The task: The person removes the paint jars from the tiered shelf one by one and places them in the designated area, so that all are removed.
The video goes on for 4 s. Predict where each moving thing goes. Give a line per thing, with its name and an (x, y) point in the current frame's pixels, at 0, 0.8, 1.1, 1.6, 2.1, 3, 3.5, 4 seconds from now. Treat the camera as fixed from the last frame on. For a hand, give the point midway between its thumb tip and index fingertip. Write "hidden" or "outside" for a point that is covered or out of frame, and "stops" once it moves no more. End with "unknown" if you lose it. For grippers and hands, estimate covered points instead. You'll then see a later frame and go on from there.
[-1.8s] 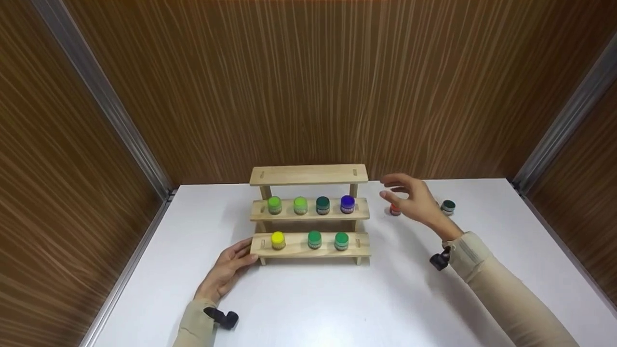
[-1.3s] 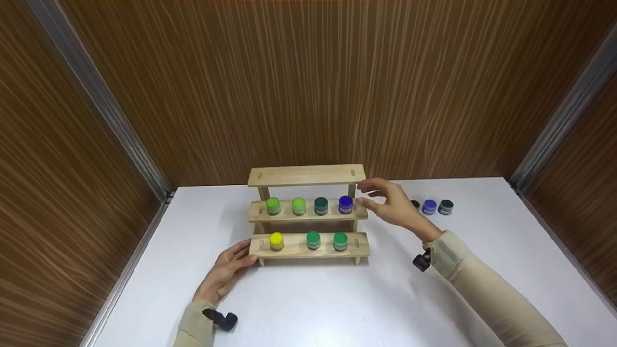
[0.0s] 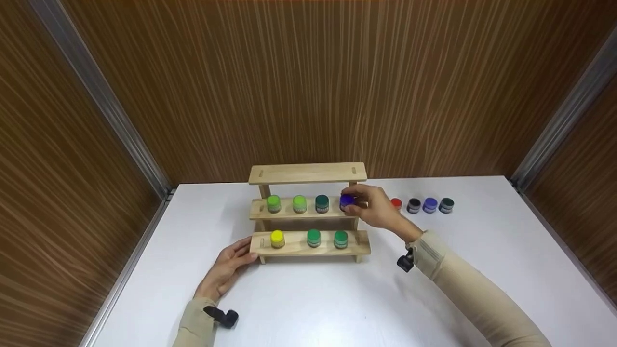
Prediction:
dark blue paint jar: (346, 202) (365, 194) (373, 194) (384, 198) (392, 205) (399, 217) stops
right hand: (349, 199) (367, 190) (375, 190) (386, 195) (395, 202) (401, 215) (403, 205) (377, 195)

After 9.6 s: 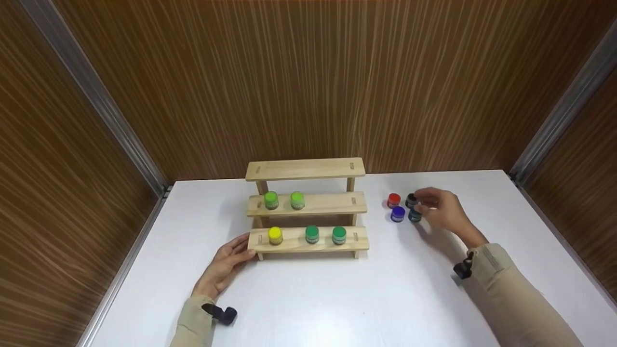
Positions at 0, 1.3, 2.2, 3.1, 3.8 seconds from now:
light green paint jar: (297, 200) (297, 200) (297, 200) (301, 199) (334, 190)
right hand: (421, 199) (334, 195) (310, 196) (305, 196) (339, 186)

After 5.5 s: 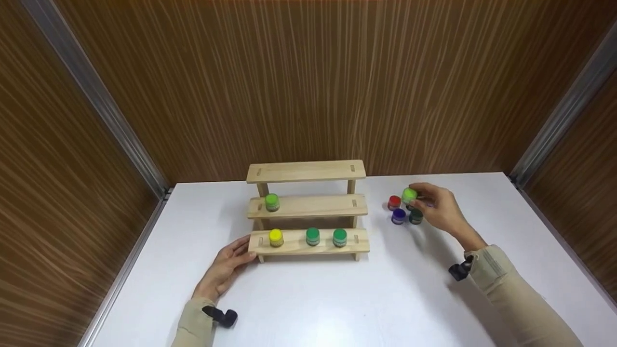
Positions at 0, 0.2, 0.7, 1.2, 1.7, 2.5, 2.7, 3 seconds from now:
light green paint jar: (410, 197) (416, 199) (428, 205) (434, 211) (434, 215) stops
right hand: (416, 193) (423, 194) (436, 202) (442, 206) (441, 210) (441, 204) (432, 196) (408, 187)

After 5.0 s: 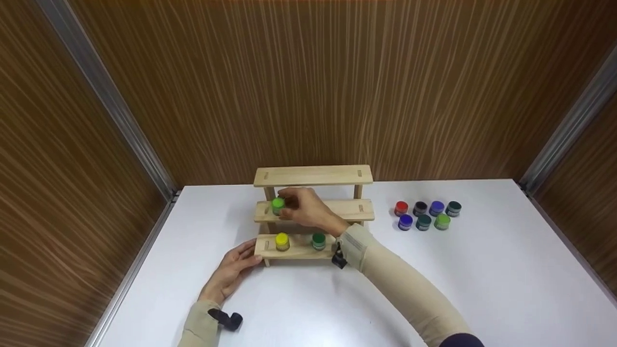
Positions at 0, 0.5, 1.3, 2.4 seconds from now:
light green paint jar: (278, 206) (280, 206) (307, 195) (369, 191)
right hand: (284, 201) (284, 201) (312, 192) (375, 188)

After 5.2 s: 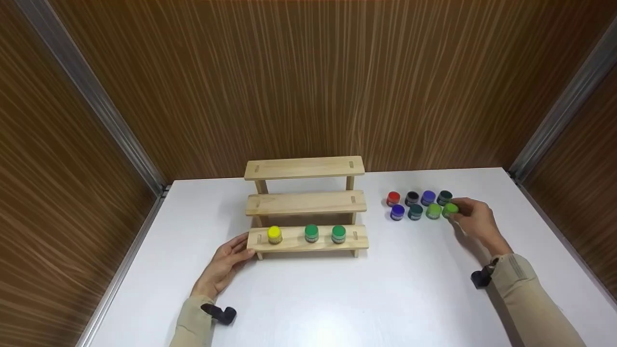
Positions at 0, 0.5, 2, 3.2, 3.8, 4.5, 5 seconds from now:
emerald green paint jar: (338, 233) (338, 233) (338, 233) (339, 233) (355, 226) (382, 215) (397, 216)
right hand: (455, 206) (455, 205) (370, 217) (344, 231) (359, 222) (388, 212) (403, 211)

